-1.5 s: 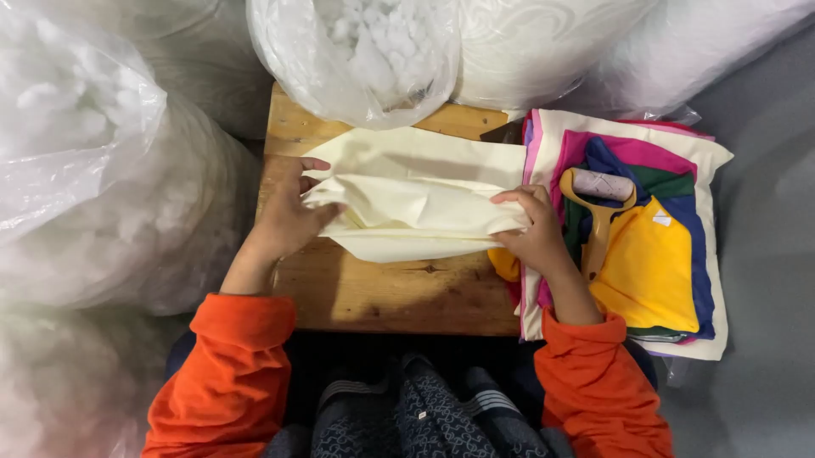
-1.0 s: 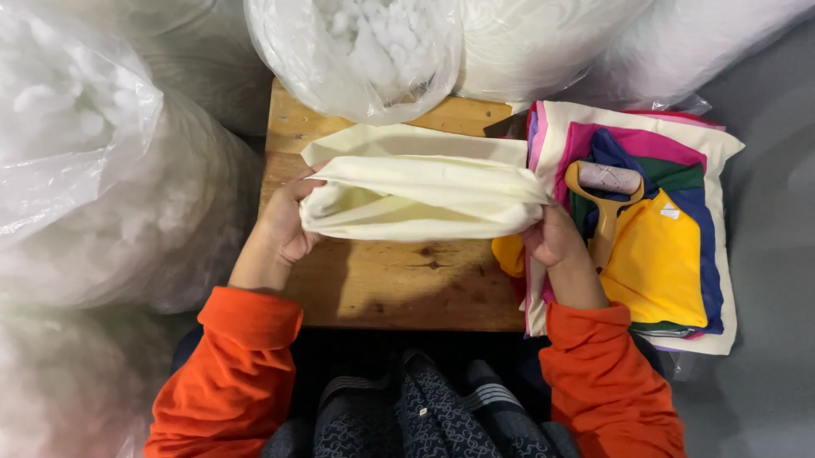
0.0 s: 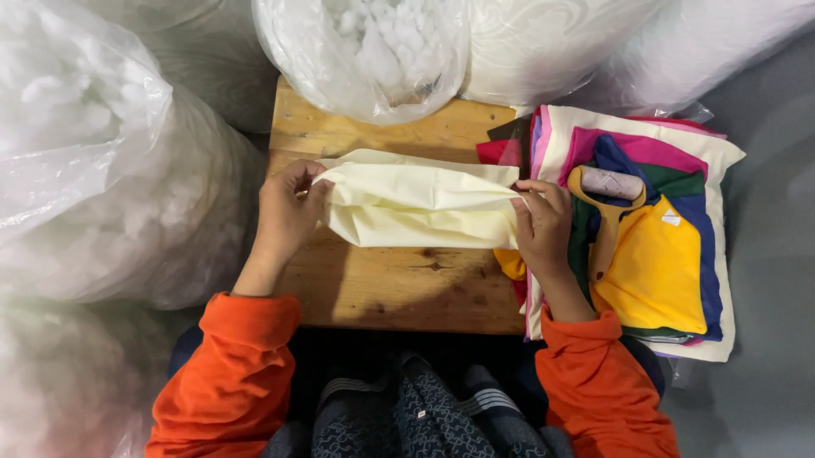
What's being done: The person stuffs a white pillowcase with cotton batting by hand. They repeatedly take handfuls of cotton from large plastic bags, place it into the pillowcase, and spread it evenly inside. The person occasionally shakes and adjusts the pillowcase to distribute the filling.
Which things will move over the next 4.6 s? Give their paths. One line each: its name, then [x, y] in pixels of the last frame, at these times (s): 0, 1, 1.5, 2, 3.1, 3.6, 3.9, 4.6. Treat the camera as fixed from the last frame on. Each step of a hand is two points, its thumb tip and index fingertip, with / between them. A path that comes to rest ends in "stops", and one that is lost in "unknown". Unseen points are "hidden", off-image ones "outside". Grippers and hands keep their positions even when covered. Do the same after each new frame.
cream-white pillowcase: [420, 201] [420, 210] [423, 204] [452, 218] [436, 225] [399, 244] [410, 248] [396, 220]
left hand: [328, 182]/[328, 178] [348, 181]/[345, 166] [332, 206]/[345, 174] [359, 178]/[366, 159] [377, 212]/[369, 212] [383, 214]/[385, 217] [358, 300]/[386, 223] [379, 220]/[381, 197]
right hand: [516, 196]/[515, 200] [482, 236]/[493, 203] [523, 199]/[518, 199] [552, 185]/[545, 181] [459, 224]/[443, 218] [427, 259]/[408, 258] [442, 291]/[436, 235] [428, 244]/[420, 227]

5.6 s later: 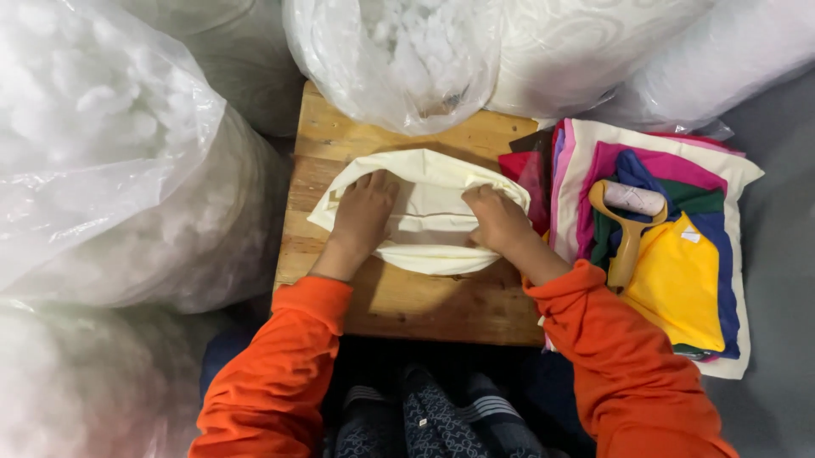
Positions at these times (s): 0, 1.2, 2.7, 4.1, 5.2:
handful of white cotton: hidden [447, 56] [451, 215] [453, 226] [421, 213]
left hand: [385, 235]/[390, 192] [427, 65]/[436, 13] [425, 225]/[439, 201] [415, 217]/[420, 211] [390, 167]/[385, 133]
right hand: [469, 240]/[465, 198] [445, 59]/[425, 36] [454, 236]/[457, 229] [466, 228]/[466, 226] [374, 104]/[371, 95]

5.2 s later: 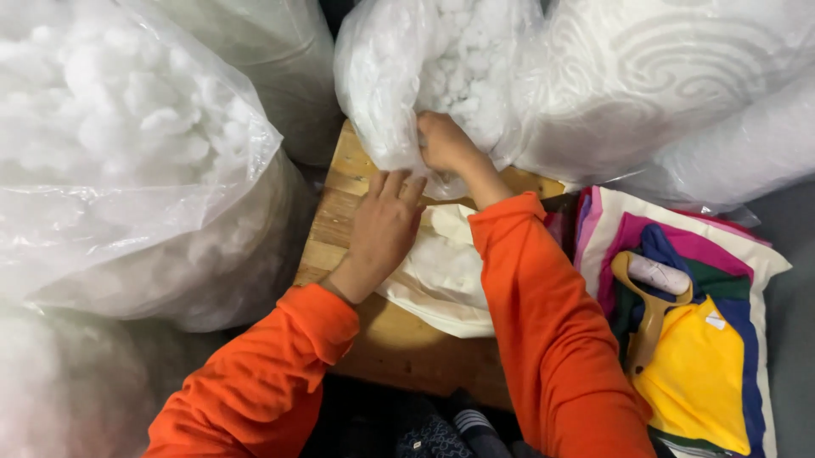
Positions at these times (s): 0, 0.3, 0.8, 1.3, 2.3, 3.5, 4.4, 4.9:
handful of white cotton: hidden hidden hidden hidden [481, 110] [509, 265] [470, 266] [487, 270]
left hand: [421, 209]/[422, 177] [410, 191]/[418, 150] [398, 195]/[402, 151] [391, 196]/[401, 168] [482, 114]/[474, 86] [498, 264]/[533, 232] [434, 258]/[451, 253] [503, 297]/[502, 250]
right hand: [412, 146]/[409, 138] [422, 40]/outside [453, 151]/[442, 131] [422, 50]/[432, 11] [468, 114]/[466, 77] [518, 287]/[515, 258] [498, 272]/[498, 262] [491, 282]/[504, 265]

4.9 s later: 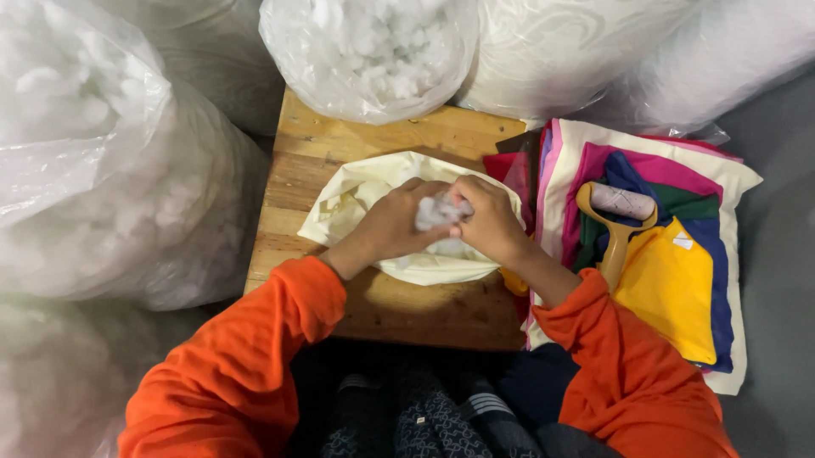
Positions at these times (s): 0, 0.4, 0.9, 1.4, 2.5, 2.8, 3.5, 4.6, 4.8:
handful of white cotton: [439, 212] [420, 208] [413, 220] [399, 225] hidden hidden hidden hidden hidden
left hand: [454, 235]/[451, 190] [391, 189]/[389, 185] [377, 221]/[397, 190] [367, 225]/[382, 207] [349, 205]/[330, 169] [360, 215]/[360, 175] [323, 207]/[332, 199] [411, 217]/[416, 209] [369, 209]/[372, 215]
right hand: [449, 225]/[458, 206] [472, 218]/[471, 215] [455, 241]/[452, 243] [420, 219]/[418, 213] [415, 231]/[406, 201] [379, 241]/[377, 232] [486, 216]/[490, 197] [451, 249]/[446, 239] [420, 240]/[404, 214]

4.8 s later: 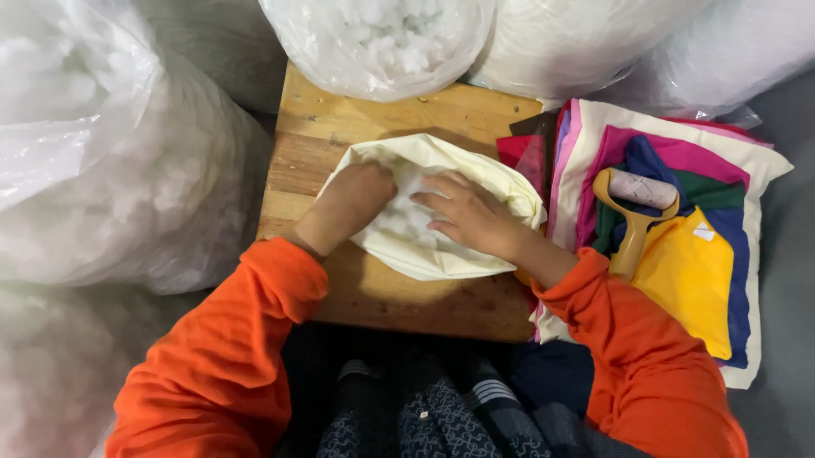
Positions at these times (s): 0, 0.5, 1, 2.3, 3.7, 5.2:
handful of white cotton: hidden hidden hidden hidden [461, 198] [436, 200]
left hand: [377, 192]/[380, 198] [342, 189]/[340, 148] [345, 176]/[358, 152] [379, 160]/[391, 161] [479, 237]/[481, 163] [421, 200]/[437, 187]
right hand: [430, 226]/[414, 199] [387, 219]/[375, 206] [415, 207]/[407, 200] [346, 18]/outside [461, 213]/[466, 185] [451, 202]/[441, 198]

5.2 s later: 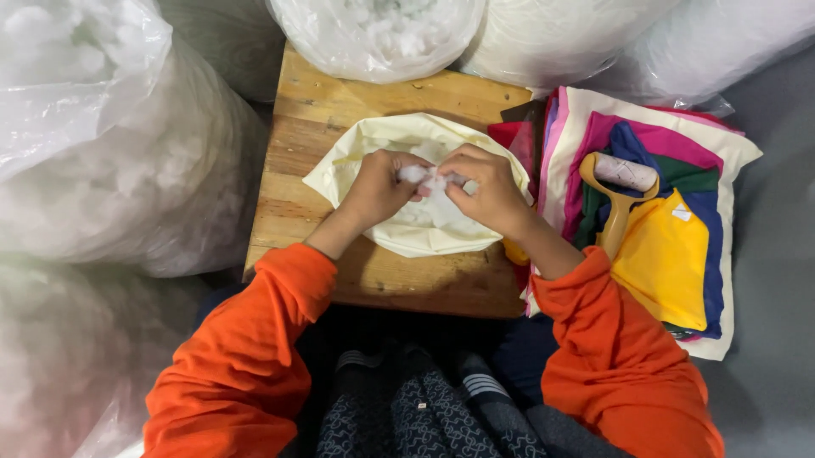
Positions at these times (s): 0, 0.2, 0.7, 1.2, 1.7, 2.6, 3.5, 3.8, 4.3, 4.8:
left hand: [418, 180]/[433, 167] [397, 157]/[404, 148] [419, 201]/[420, 178] [393, 205]/[393, 189] [412, 201]/[416, 182] [405, 204]/[398, 178] [335, 161]/[306, 154] [312, 136]/[304, 117] [404, 193]/[408, 179] [405, 182]/[416, 169]
right hand: [447, 181]/[438, 177] [477, 174]/[473, 169] [458, 180]/[452, 179] [455, 229]/[451, 222] [441, 218]/[436, 190] [415, 236]/[409, 207] [522, 210]/[537, 217] [550, 190]/[559, 210] [447, 215]/[435, 200] [482, 177]/[471, 175]

